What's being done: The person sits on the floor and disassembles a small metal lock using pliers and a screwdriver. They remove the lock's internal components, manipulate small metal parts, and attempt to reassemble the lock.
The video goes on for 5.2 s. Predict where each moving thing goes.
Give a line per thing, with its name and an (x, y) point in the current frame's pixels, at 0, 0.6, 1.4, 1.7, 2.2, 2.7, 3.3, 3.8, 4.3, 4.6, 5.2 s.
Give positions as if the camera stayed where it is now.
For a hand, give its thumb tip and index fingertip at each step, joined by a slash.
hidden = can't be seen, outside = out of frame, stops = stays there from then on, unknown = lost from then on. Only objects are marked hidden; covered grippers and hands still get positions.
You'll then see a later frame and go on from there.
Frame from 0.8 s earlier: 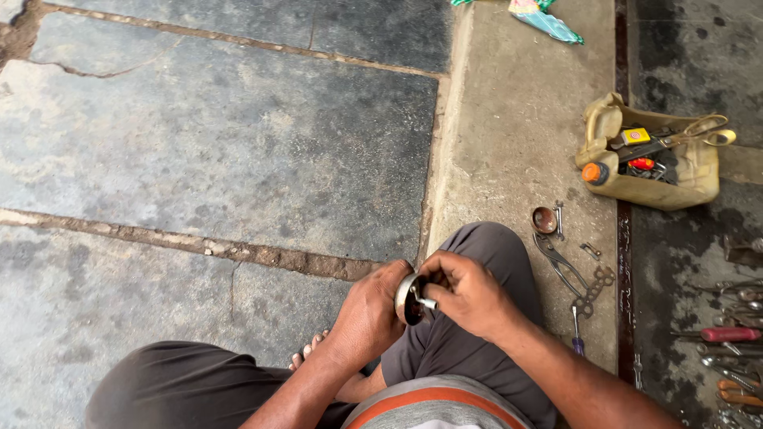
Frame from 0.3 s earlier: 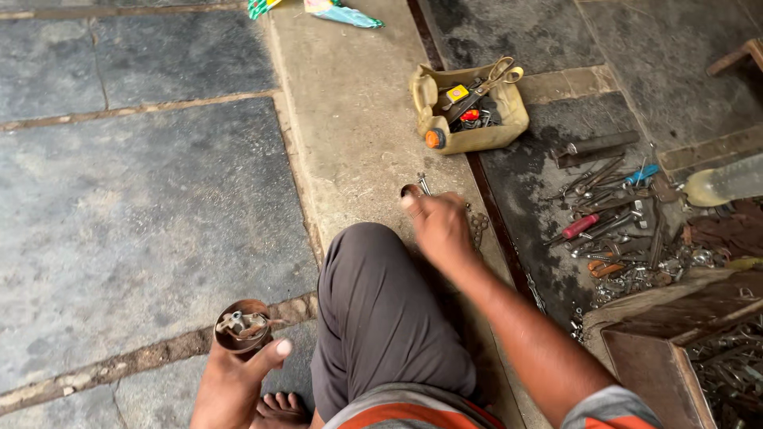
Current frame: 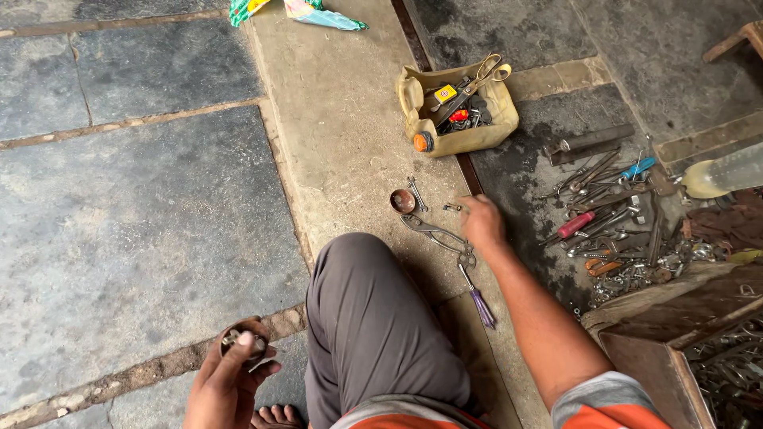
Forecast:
round metal lock mechanism: (244, 341) (259, 329) (366, 198) (366, 196) (365, 202) (365, 202) (365, 202) (360, 212) (360, 216) (363, 219) (366, 225)
small metal bolt: (452, 207) (451, 206) hidden hidden hidden hidden hidden (375, 200) (367, 198) hidden hidden
left hand: (241, 338)/(255, 328) (259, 325)/(263, 317) (366, 197)/(360, 198) (365, 190)/(349, 187) (279, 223)/(280, 226) (272, 224)/(274, 226) (326, 227)/(320, 210) (363, 227)/(364, 198) (362, 231)/(362, 200) stops
right hand: (464, 213)/(462, 201) (454, 213)/(456, 206) (429, 189)/(424, 178) (427, 182)/(427, 175) (446, 258)/(440, 255) (452, 231)/(437, 232) (409, 224)/(407, 217) (375, 219)/(374, 212) (372, 217)/(376, 213) (375, 209)/(384, 213) (372, 213)/(382, 220)

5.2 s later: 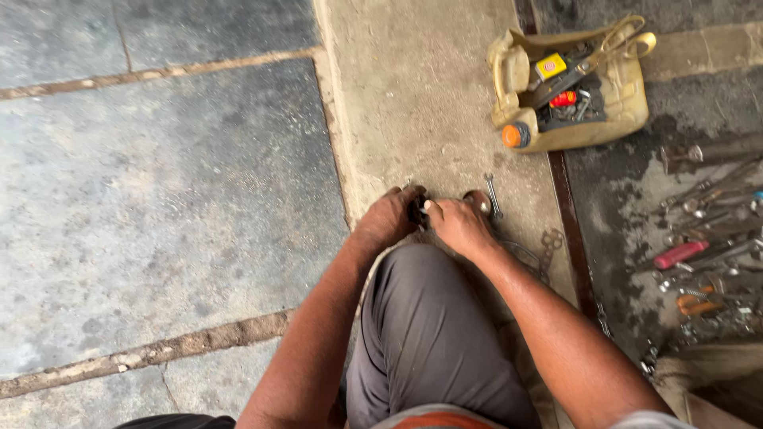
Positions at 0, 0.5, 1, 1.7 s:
left hand: (416, 226)/(420, 186) (416, 225)/(420, 184) (358, 200)/(358, 177) (298, 242)/(304, 228)
right hand: (430, 203)/(439, 212) (429, 202)/(437, 207) (501, 305)/(495, 288) (479, 292)/(483, 287)

